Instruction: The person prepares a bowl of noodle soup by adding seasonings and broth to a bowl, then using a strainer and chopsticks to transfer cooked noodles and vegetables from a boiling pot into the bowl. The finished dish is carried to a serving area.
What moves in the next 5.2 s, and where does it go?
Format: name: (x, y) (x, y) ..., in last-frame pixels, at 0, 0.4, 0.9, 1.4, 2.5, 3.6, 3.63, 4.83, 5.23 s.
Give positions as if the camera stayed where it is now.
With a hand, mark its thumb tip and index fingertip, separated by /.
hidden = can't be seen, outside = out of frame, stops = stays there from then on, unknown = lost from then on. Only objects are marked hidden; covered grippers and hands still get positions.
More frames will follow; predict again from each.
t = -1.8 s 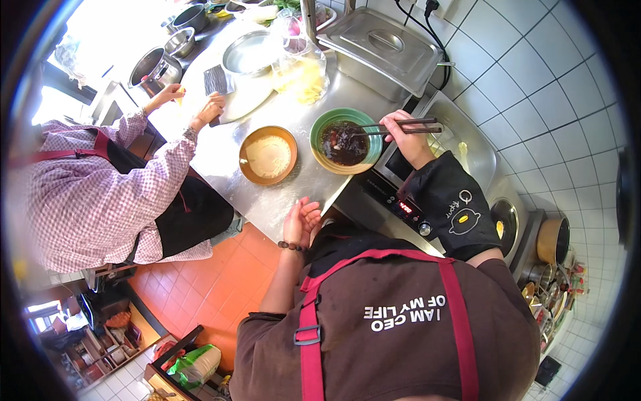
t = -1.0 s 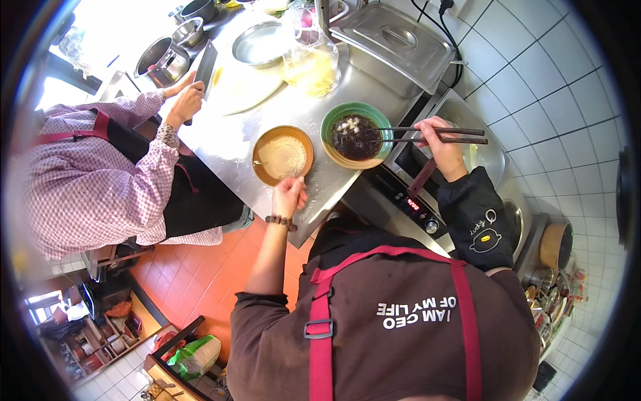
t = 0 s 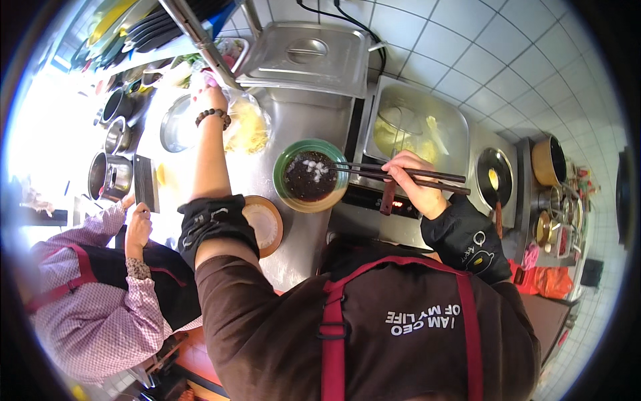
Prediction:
long dark chopsticks: (403, 176) (498, 170) (451, 160) (436, 134) (463, 147) (466, 148) (467, 147) (444, 160) (463, 144)
wire strainer with wooden handle: (397, 130) (397, 130) (405, 116) (400, 88) (418, 120) (409, 126) (410, 127) (406, 111) (394, 115)
yellow noodles: (399, 142) (399, 142) (399, 142) (399, 142) (414, 146) (423, 150) (423, 150) (419, 144) (416, 145)
left hand: (228, 90)/(217, 89) (340, 147)/(345, 140) (394, 183)/(387, 180) (384, 201)/(382, 196) (390, 188)/(390, 188) (387, 189)/(386, 190) (387, 188)/(386, 189) (388, 188)/(382, 186) (379, 191)/(371, 186)
right hand: (392, 170)/(388, 171) (510, 167)/(503, 160) (447, 154)/(444, 154) (435, 126)/(429, 127) (474, 141)/(466, 142) (465, 146)/(459, 147) (467, 144)/(461, 145) (444, 153)/(441, 155) (461, 135)/(456, 138)

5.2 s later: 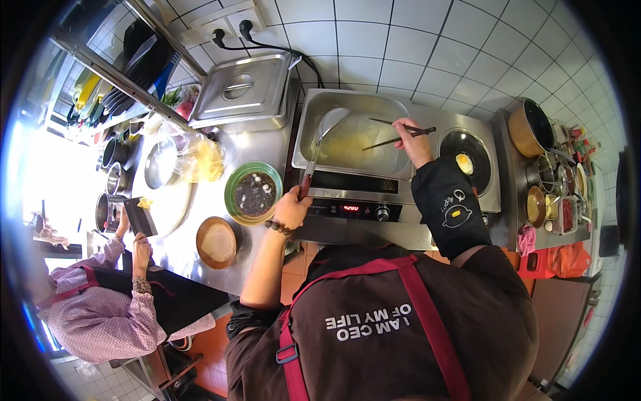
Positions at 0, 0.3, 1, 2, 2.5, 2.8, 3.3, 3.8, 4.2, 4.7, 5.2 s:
long dark chopsticks: (401, 133) (397, 128) (396, 125) (383, 140) (392, 134) (392, 126) (397, 129) (388, 129) (388, 121) (390, 126) (477, 175)
wire strainer with wooden handle: (332, 122) (346, 127) (345, 133) (336, 131) (341, 132) (350, 135) (338, 128) (340, 132) (343, 136) (347, 135) (346, 130)
yellow noodles: (349, 146) (349, 140) (352, 141) (343, 140) (346, 135) (353, 136) (349, 133) (346, 135) (348, 139) (346, 135) (348, 128)
left hand: (310, 199)/(305, 195) (317, 190)/(318, 192) (317, 194)/(317, 197) (315, 192)/(316, 191) (319, 189)/(321, 191) (321, 180)/(328, 184) (318, 186)/(319, 189) (316, 182)/(321, 186) (321, 181)/(326, 185) (322, 173)/(333, 181) (294, 282)/(293, 276)
right hand: (396, 124)/(393, 129) (405, 118)/(399, 123) (392, 119)/(389, 123) (383, 128)/(379, 130) (391, 124)/(388, 127) (394, 116)/(390, 119) (392, 121)/(388, 124) (387, 118)/(385, 122) (386, 115)/(382, 118) (388, 115)/(385, 120) (476, 156)/(470, 167)

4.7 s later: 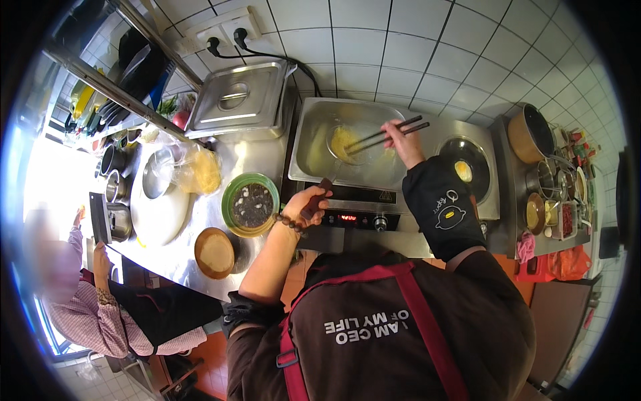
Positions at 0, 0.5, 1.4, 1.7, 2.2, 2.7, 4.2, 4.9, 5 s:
long dark chopsticks: (388, 135) (476, 188) hidden hidden hidden hidden (423, 163) (380, 136) (381, 132)
left hand: (319, 185)/(330, 193) (292, 291)/(291, 285) (283, 295)/(281, 293) (294, 319)/(291, 318) (322, 342)/(318, 340) (323, 352)/(318, 352) (301, 184)/(305, 188) (318, 195)/(319, 194) (319, 195)/(320, 193)
right hand: (386, 125)/(382, 129) (475, 169)/(468, 180) (418, 310)/(419, 314) (426, 301)/(428, 304) (435, 289)/(437, 290) (447, 296)/(448, 296) (426, 160)/(423, 162) (376, 128)/(373, 132) (379, 127)/(376, 130)

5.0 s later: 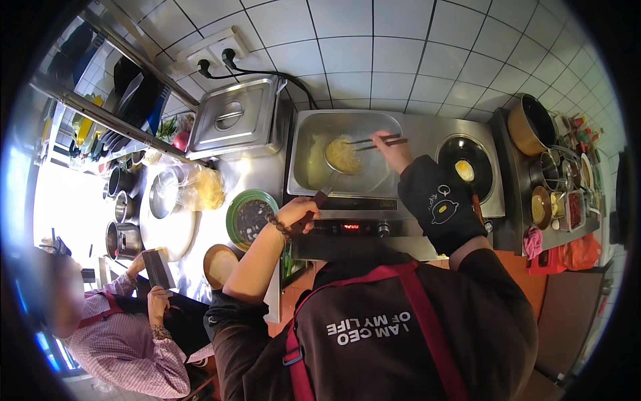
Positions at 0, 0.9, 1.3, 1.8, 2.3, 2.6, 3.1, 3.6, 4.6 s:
long dark chopsticks: (377, 142) (467, 156) (446, 169) (458, 163) (462, 153) (447, 161) (350, 165) (283, 185) (295, 188)
wire strainer with wooden handle: (344, 155) (355, 121) (347, 130) (348, 126) (340, 123) (346, 149) (268, 176) (234, 198) (203, 204)
yellow noodles: (343, 154) (351, 116) (342, 130) (345, 130) (340, 130) (347, 154) (263, 186) (233, 208) (257, 214)
left hand: (317, 210)/(318, 208) (322, 237)/(327, 228) (323, 239)/(330, 228) (332, 239)/(336, 227) (343, 246)/(347, 236) (339, 257)/(347, 250) (291, 297)/(294, 285) (268, 306)/(261, 298) (257, 308)/(250, 301)
right hand: (374, 137)/(371, 140) (489, 166)/(482, 159) (466, 175)/(462, 168) (476, 167)/(471, 161) (481, 152)/(473, 150) (465, 152)/(455, 150) (369, 151)/(360, 155) (291, 166)/(287, 176) (300, 172)/(295, 183)

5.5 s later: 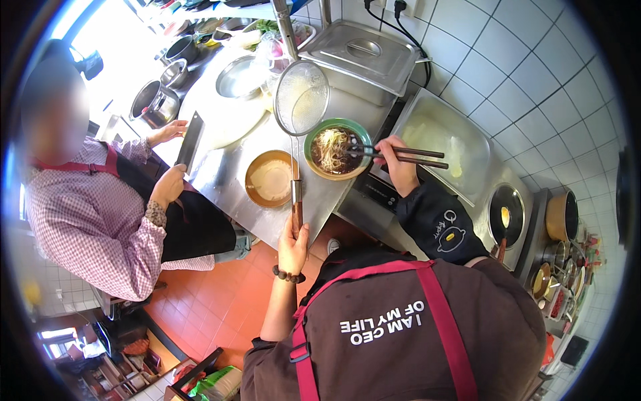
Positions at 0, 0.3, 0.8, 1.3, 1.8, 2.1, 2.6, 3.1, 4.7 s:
long dark chopsticks: (399, 154) (429, 154) (491, 179) (436, 141) (485, 171) (460, 157) (513, 165) hidden (495, 159)
wire strainer with wooden handle: (301, 98) (333, 89) (445, 113) (443, 96) (431, 124) (437, 132) (445, 132) (443, 129) (466, 152)
yellow-green cabbage leaves: hidden hidden hidden hidden (433, 152) (431, 155) (475, 145) (457, 143) (478, 162)
left hand: (307, 226)/(300, 212) (323, 218)/(317, 202) (386, 184)/(384, 168) (393, 181)/(389, 163) (391, 186)/(387, 164) (399, 184)/(397, 169) (403, 181)/(407, 177) (400, 184)/(404, 180) (421, 180)/(423, 180)
right hand: (379, 145)/(375, 150) (414, 140)/(406, 141) (484, 168)/(483, 170) (430, 133)/(427, 136) (478, 158)/(474, 160) (459, 147)/(454, 149) (516, 157)/(508, 160) (414, 246)/(410, 232) (494, 149)/(487, 149)

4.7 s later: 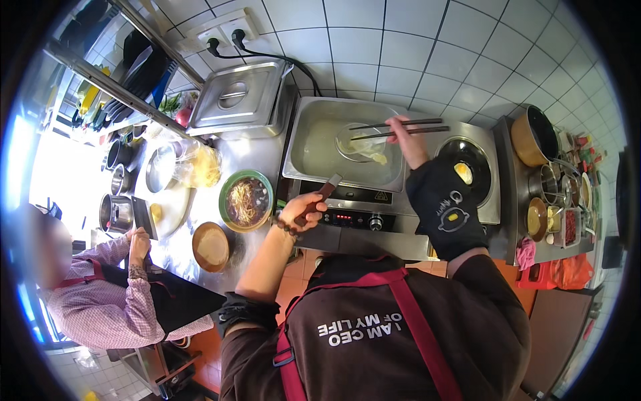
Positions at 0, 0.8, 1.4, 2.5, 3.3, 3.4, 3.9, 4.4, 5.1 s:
long dark chopsticks: (400, 129) (394, 150) (387, 146) (400, 135) (253, 153) (253, 151) (277, 127) (384, 140) (394, 125)
wire strainer with wooden handle: (359, 141) (336, 144) (328, 150) (318, 152) (311, 159) (310, 158) (317, 153) stops
pale cabbage strip: hidden (341, 148) (342, 153) (337, 149) (254, 202) (259, 201) (262, 194) stops
yellow-green cabbage leaves: (368, 148) (343, 147) (336, 154) (326, 162) (320, 159) (319, 158) (315, 156) (321, 160) (319, 164)
left hand: (319, 195)/(325, 193) (321, 239)/(323, 227) (318, 244)/(320, 234) stops
right hand: (392, 119)/(387, 123) (390, 139)/(384, 143) (373, 140)/(373, 141) (399, 117)/(396, 125) (236, 155)/(245, 161) (237, 159)/(246, 163) (260, 134)/(264, 140) (381, 126)/(377, 133) (388, 111)/(386, 121)

